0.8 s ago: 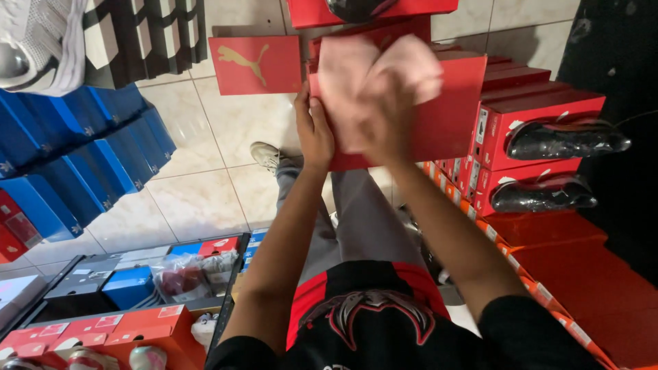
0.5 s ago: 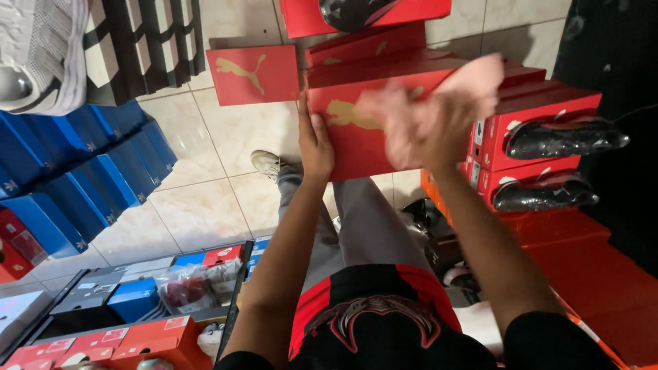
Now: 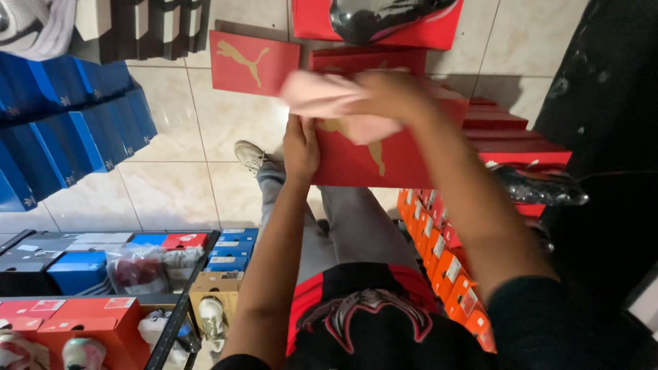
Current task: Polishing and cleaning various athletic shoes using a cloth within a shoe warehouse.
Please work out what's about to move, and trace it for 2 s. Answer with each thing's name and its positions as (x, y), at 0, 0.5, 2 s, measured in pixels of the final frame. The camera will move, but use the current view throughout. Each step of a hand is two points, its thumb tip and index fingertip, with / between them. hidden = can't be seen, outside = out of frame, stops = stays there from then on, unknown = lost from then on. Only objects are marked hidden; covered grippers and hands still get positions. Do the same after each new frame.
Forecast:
pink cloth: (337, 104) (302, 96) (355, 142)
left hand: (307, 114)/(303, 102) (306, 123)/(303, 112) (302, 109)/(289, 86)
right hand: (341, 114)/(359, 98) (304, 112)/(313, 91) (350, 168)/(346, 137)

